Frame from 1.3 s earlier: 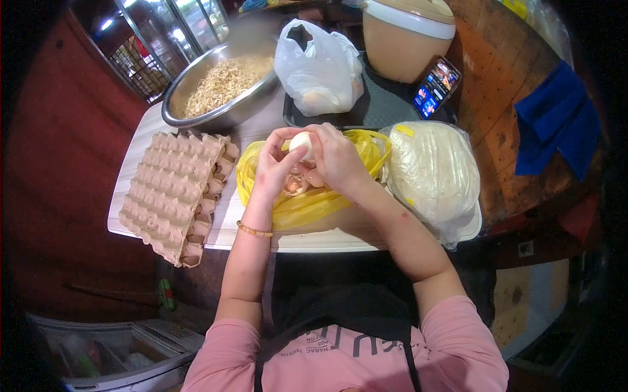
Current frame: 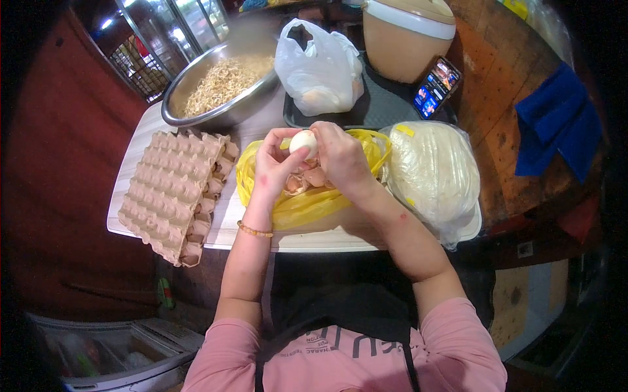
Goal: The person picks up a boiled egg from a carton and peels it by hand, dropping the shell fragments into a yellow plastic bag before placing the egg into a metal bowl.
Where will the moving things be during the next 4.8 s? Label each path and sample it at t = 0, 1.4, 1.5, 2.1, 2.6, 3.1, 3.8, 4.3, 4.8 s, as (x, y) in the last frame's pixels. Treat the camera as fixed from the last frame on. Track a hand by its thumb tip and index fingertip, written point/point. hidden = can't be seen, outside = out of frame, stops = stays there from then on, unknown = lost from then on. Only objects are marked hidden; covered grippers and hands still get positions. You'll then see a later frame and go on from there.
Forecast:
right hand: (312, 141)/(317, 128) (316, 128)/(313, 126) (318, 127)/(315, 126) (313, 131)/(308, 125) (318, 129)/(315, 128) (309, 132)/(308, 128) (320, 135)/(312, 126) (322, 125)/(315, 121) (313, 128)/(307, 129)

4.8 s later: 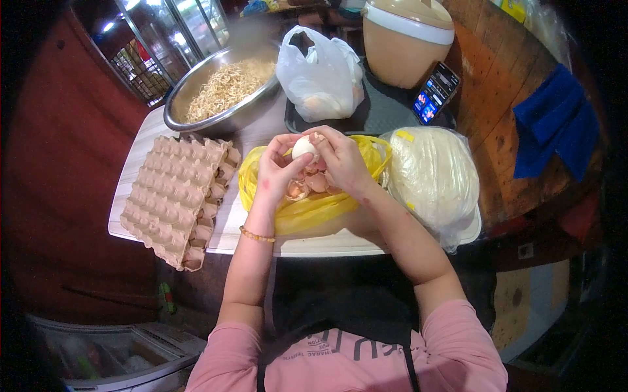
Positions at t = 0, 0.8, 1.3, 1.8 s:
boiled egg: (306, 150) (305, 149) (303, 150) (294, 142)
left hand: (309, 153)/(301, 135) (300, 150)/(299, 136) (289, 145)/(299, 137) (285, 143)/(290, 130)

